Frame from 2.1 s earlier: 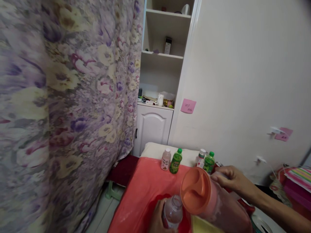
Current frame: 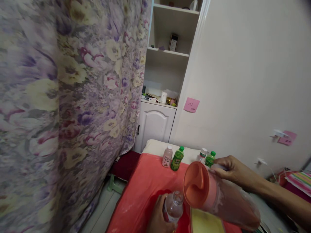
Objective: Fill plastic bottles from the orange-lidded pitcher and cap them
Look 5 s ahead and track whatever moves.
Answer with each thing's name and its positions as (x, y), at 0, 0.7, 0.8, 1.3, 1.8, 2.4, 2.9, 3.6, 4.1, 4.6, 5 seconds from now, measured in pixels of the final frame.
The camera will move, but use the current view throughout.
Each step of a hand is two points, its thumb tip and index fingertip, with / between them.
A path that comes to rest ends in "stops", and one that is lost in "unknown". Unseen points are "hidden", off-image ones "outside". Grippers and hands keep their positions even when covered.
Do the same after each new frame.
clear pitcher with orange lid: (220, 197) (221, 196) (221, 196) (221, 195) (222, 195) (223, 194) (223, 195) (222, 195) (221, 196) (209, 201) (206, 202)
right hand: (208, 168)/(223, 174) (208, 166)/(223, 173) (208, 167)/(223, 172) (207, 166)/(223, 172) (207, 167)/(223, 171) (208, 165)/(223, 172) (208, 166)/(223, 172) (206, 167)/(222, 172) (204, 168)/(221, 172) (209, 172)/(222, 182) (212, 176)/(224, 188)

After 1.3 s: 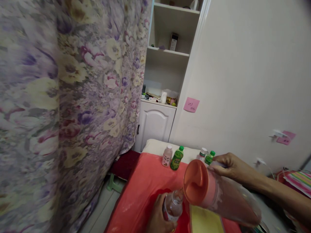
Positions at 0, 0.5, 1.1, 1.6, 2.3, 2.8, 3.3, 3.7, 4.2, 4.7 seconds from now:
clear pitcher with orange lid: (221, 194) (221, 194) (223, 193) (223, 194) (222, 194) (220, 195) (208, 200) (205, 200) (214, 205) (217, 206)
clear plastic bottle with white label: (173, 207) (173, 207) (173, 207) (173, 207) (173, 208) (173, 208) (171, 206) (171, 204) (168, 203) (168, 200)
left hand: (173, 227)/(171, 197) (173, 227)/(172, 198) (172, 228)/(171, 197) (172, 228)/(173, 198) (172, 228)/(172, 198) (173, 228)/(171, 198) (172, 226)/(171, 196) (172, 223)/(172, 196) (171, 216)/(168, 194) (171, 213)/(166, 191)
right hand: (207, 166)/(223, 171) (207, 166)/(222, 170) (207, 165)/(222, 171) (207, 166)/(222, 171) (205, 166)/(221, 171) (204, 167)/(221, 171) (209, 171)/(221, 181) (212, 175)/(223, 187) (237, 192)/(239, 205) (244, 205)/(243, 217)

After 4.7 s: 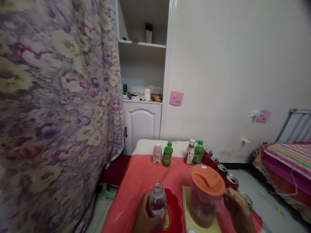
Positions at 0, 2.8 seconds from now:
clear plastic bottle with white label: (157, 202) (163, 210)
left hand: (161, 215)/(156, 193) (168, 224)/(163, 197)

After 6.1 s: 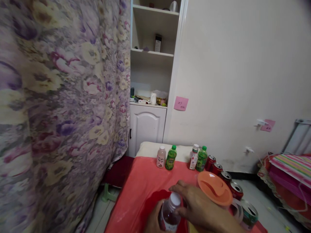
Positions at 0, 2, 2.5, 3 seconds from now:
clear plastic bottle with white label: (171, 216) hidden (166, 211) (166, 210)
white bottle cap: (175, 199) (170, 195) stops
right hand: (178, 214)/(170, 195) (172, 205)/(169, 195) stops

